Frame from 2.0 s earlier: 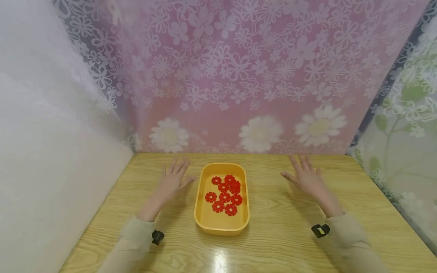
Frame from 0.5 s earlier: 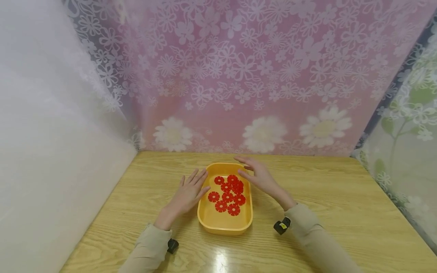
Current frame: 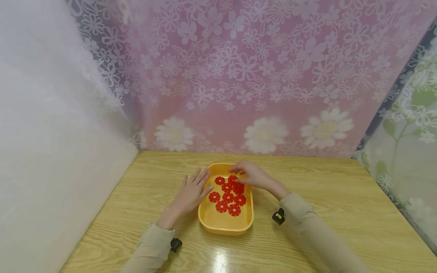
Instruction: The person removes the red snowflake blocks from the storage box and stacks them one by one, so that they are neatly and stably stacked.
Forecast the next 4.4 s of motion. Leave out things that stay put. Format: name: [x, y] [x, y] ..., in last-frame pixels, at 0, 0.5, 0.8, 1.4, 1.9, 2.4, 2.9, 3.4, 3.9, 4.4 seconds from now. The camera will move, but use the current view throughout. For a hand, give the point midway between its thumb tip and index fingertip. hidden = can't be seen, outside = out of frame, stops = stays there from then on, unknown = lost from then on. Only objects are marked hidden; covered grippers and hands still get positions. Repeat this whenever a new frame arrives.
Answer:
red snowflake block: [238, 187] [238, 187] [236, 185] [235, 186] [233, 180] [236, 174] [247, 173] [273, 175] [287, 182] [289, 190]
right hand: [236, 176] [239, 184] [241, 186] [239, 186] [235, 182] [238, 177] [249, 174] [275, 175] [290, 183] [291, 192]

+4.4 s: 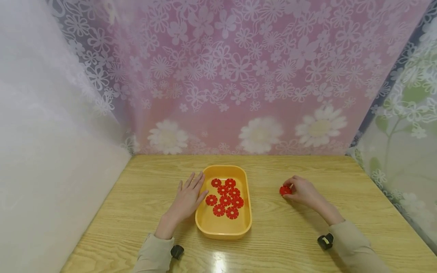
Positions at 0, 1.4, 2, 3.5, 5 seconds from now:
red snowflake block: [225, 200] [225, 200] [225, 200] [225, 199] [224, 189]
right hand: [288, 191] [283, 175] [253, 169] [227, 199] [227, 190]

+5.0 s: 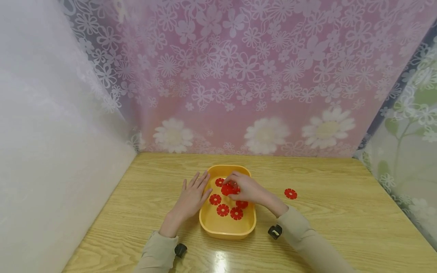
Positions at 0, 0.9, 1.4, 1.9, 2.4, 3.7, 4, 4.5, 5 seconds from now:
red snowflake block: [229, 189] [256, 182] [285, 181] [293, 189] [292, 192] stops
right hand: [231, 190] [259, 183] [287, 183] [295, 189] [294, 194] [291, 180] [286, 174] [260, 174] [235, 189]

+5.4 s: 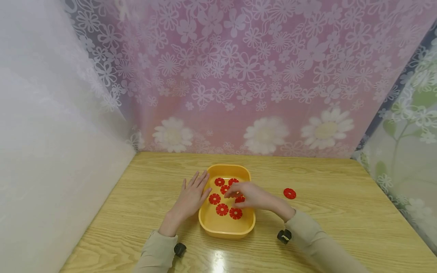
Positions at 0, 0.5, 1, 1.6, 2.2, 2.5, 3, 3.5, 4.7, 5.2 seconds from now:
red snowflake block: [236, 213] [236, 213] [234, 212] [234, 212] [231, 198] [234, 192] [243, 187] [264, 181] [292, 190] [291, 191]
right hand: [234, 202] [237, 211] [238, 213] [238, 213] [234, 199] [235, 193] [246, 187] [267, 182] [294, 191] [293, 193]

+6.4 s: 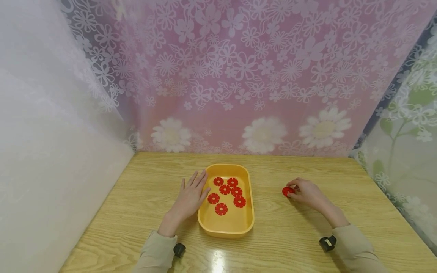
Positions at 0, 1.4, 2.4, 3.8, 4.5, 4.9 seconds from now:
red snowflake block: [221, 209] [221, 209] [221, 209] [224, 203] [235, 192] [252, 184]
right hand: [291, 190] [253, 171] [223, 204] [226, 205] [237, 193] [253, 186]

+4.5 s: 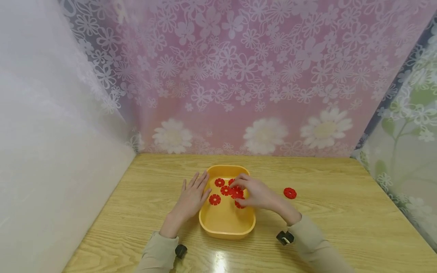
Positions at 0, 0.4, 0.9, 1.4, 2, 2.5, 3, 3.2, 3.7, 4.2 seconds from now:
red snowflake block: [236, 193] [253, 185] [273, 181] [287, 181] [290, 189] [290, 191] [290, 191] [290, 193] [290, 193] hidden
right hand: [238, 194] [254, 187] [275, 183] [288, 183] [292, 190] [292, 192] [290, 192] [291, 185] [283, 172] [257, 172]

